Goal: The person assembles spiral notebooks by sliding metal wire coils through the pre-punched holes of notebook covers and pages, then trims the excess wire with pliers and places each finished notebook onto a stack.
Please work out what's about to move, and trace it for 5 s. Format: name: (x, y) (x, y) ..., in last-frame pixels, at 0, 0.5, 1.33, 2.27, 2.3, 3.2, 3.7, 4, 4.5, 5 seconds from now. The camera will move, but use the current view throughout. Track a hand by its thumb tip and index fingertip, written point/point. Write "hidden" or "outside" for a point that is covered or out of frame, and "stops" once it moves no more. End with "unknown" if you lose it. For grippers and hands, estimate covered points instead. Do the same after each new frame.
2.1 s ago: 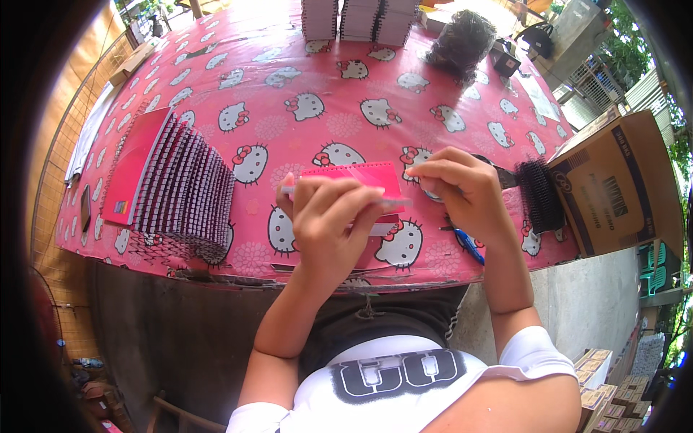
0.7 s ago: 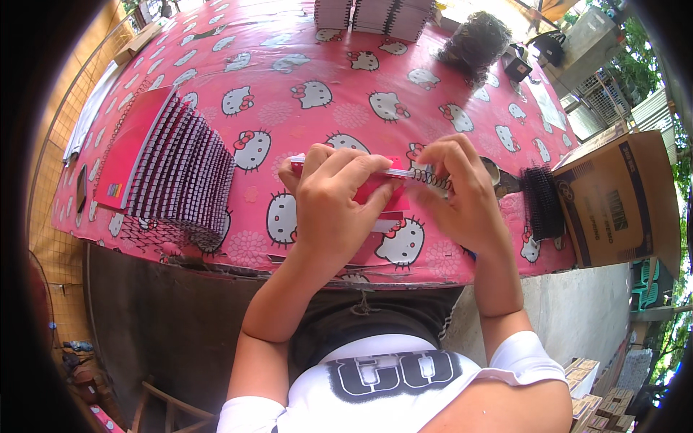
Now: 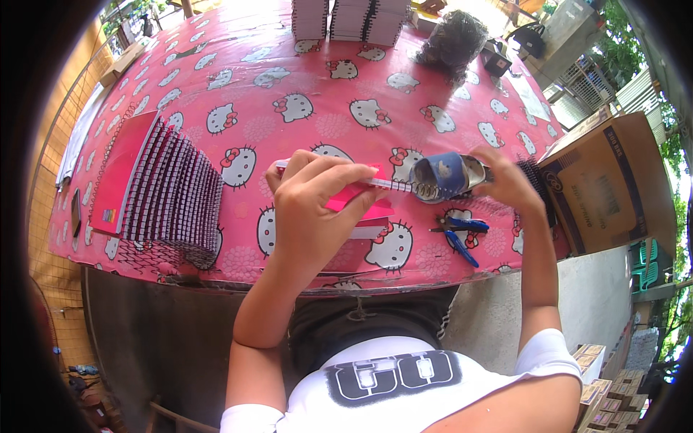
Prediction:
pink notebook: (346, 189) (353, 185) (351, 189) (345, 196) (345, 196) (116, 183) stops
pink notebook: (374, 211) (374, 211) (374, 211) (374, 211) (374, 211) (374, 211) (374, 211) (374, 211) (334, 192) (350, 187)
blue slide sandal: (449, 176) (436, 132) (367, 125) (452, 175) stops
blue-handled pliers: (458, 233) (458, 233) (458, 233) (396, 253) (391, 256) (430, 239) (449, 230) stops
black wire coil: (412, 187) (405, 183) (364, 163) (376, 194) (377, 196) (147, 178) (136, 177) (136, 177) (136, 177) hidden
left hand: (376, 197)/(369, 173) (383, 193)/(363, 174) (315, 179)/(299, 149) (366, 232)/(364, 224) (365, 233)/(363, 225) (62, 236)/(88, 189) (92, 354)/(76, 315) (230, 308)/(186, 276) (243, 232)/(229, 205) (301, 193)/(297, 154)
right hand: (475, 174)/(471, 153) (419, 172)/(410, 145) (399, 140)/(390, 120) (394, 267)/(392, 236) (395, 267)/(388, 242) (146, 113)/(149, 88) (251, 198)/(230, 158) (322, 233)/(301, 222) (317, 220)/(292, 208) (385, 196)/(394, 160)

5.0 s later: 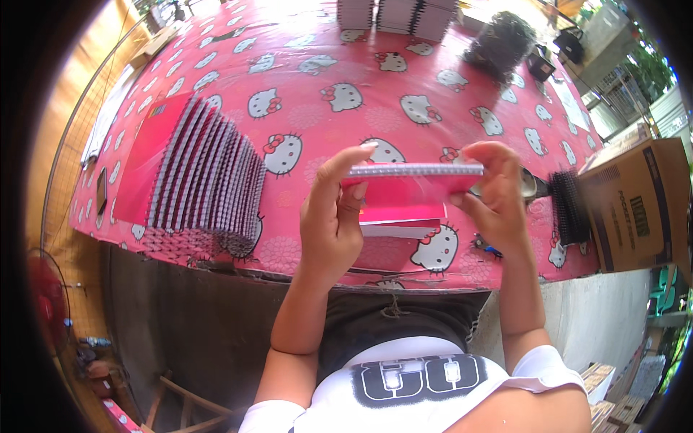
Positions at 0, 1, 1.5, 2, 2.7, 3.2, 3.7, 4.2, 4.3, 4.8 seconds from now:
blue slide sandal: (528, 185) (528, 185) (528, 185) (528, 185) (528, 185) (499, 176) (539, 154) (444, 130) (480, 116) (499, 144)
black wire coil: hidden (552, 192) (467, 178) (463, 196) (456, 188) (479, 193) (462, 185) (433, 171) (429, 164) (429, 165)
left hand: (358, 187)/(361, 147) (419, 183)/(415, 171) (430, 192)/(421, 174) (430, 192)/(422, 175) (422, 195)/(421, 179) (437, 191)/(432, 170) (437, 190)/(420, 167) (399, 170)/(376, 141) (391, 166)/(370, 137) (381, 173)/(371, 148)
right hand: (442, 197)/(456, 163) (547, 189)/(554, 191) (485, 193)/(486, 173) (460, 197)/(460, 187) (446, 188)/(455, 184) (519, 197)/(521, 173) (480, 160)/(479, 134) (457, 141)/(452, 115) (457, 145)/(451, 118) (514, 167)/(520, 144)

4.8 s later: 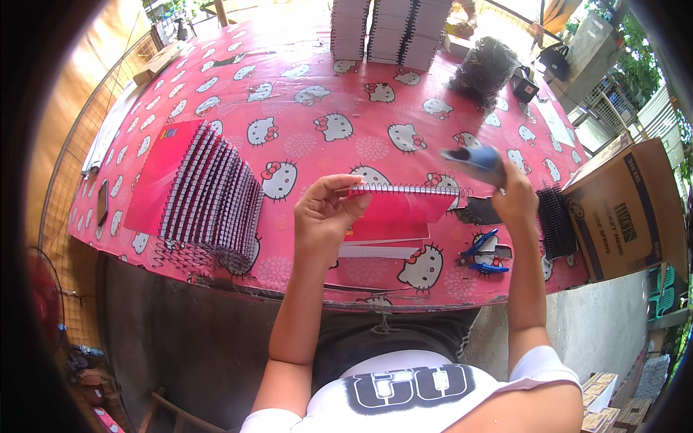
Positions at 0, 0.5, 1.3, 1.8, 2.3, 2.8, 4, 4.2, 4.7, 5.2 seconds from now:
pink notebook: (398, 209) (378, 207) (379, 210) (161, 171) stops
pink notebook: (388, 233) (388, 233) (388, 233) (388, 233) (404, 202) (380, 214) (386, 212) stops
blue slide sandal: (476, 167) (496, 199) stops
blue-handled pliers: (480, 255) (474, 253) (426, 273) (471, 255) (482, 258) stops
black wire coil: (412, 189) (406, 211) (406, 215) (147, 154) (147, 154) hidden hidden hidden hidden hidden
black wire coil: hidden hidden hidden hidden hidden hidden (451, 212) (449, 217) (435, 207) (416, 209)
left hand: (367, 198)/(357, 176) (400, 246)/(393, 238) (391, 243)/(391, 238) (117, 195)/(120, 203) (186, 266)/(128, 231) (385, 216)/(376, 192) (408, 215)/(398, 199) (405, 217)/(398, 199) (399, 219)/(398, 202) (398, 219)/(394, 206)
right hand: (495, 187)/(500, 165) (470, 270)/(478, 237) (428, 276)/(417, 275) (459, 243)/(471, 223) (420, 204)/(436, 189) (384, 221)/(401, 204) (437, 219)/(435, 205) (437, 217)/(437, 197) (424, 213)/(430, 201) (417, 209)/(423, 204)

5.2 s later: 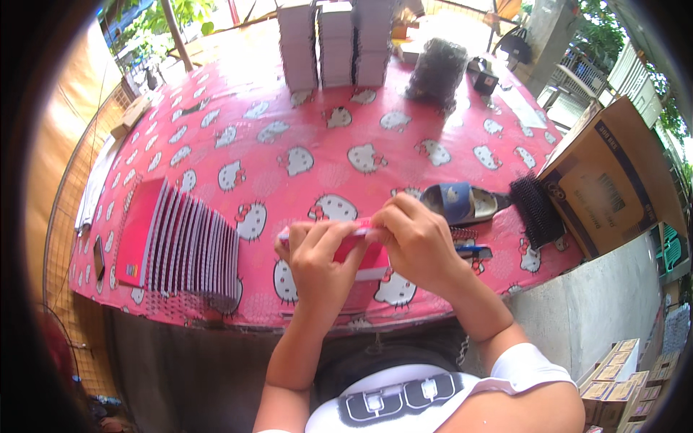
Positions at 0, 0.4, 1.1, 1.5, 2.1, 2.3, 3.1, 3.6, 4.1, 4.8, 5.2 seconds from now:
pink notebook: (344, 240) (347, 243) (356, 240) (355, 238) (357, 237) (356, 236) (343, 235) (351, 231) (137, 236) stops
blue slide sandal: (459, 204) (459, 204) (454, 181) (441, 205) (418, 171) (384, 173) (444, 190) stops
blue-handled pliers: (468, 251) (468, 251) (468, 251) (468, 251) (468, 251) (468, 251) (441, 253) (389, 286) (421, 272) (452, 257) (452, 257)
black wire coil: (374, 231) (378, 236) (412, 229) (396, 235) (379, 220) (363, 216) (367, 235) (371, 228) (117, 230) (164, 234) (154, 231)
left hand: (362, 243)/(353, 231) (364, 245)/(354, 234) (375, 244)/(363, 228) (381, 240)/(356, 221) (332, 232)/(310, 208) (322, 234)/(307, 208) (365, 265)/(355, 259) (355, 262)/(351, 257) (346, 267)/(336, 255) (100, 281)/(109, 264) (180, 418)/(126, 377)
right hand: (375, 231)/(380, 225) (376, 235)/(383, 229) (462, 207)/(467, 178) (407, 212)/(398, 178) (393, 206)/(380, 182) (382, 203)/(366, 178) (440, 273)/(446, 242) (404, 285)/(390, 284) (372, 266)/(344, 245) (158, 207)/(161, 164) (325, 281)/(314, 270)

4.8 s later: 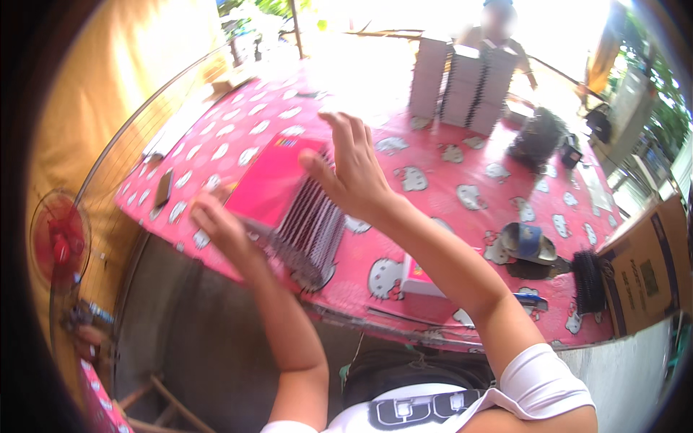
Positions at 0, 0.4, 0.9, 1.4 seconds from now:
left hand: (194, 200)/(206, 190) (281, 368)/(236, 305) (351, 265)/(330, 236) (371, 256)/(358, 232)
right hand: (312, 162)/(329, 127) (419, 289)/(413, 276) (420, 286)/(415, 275) (423, 282)/(415, 272)

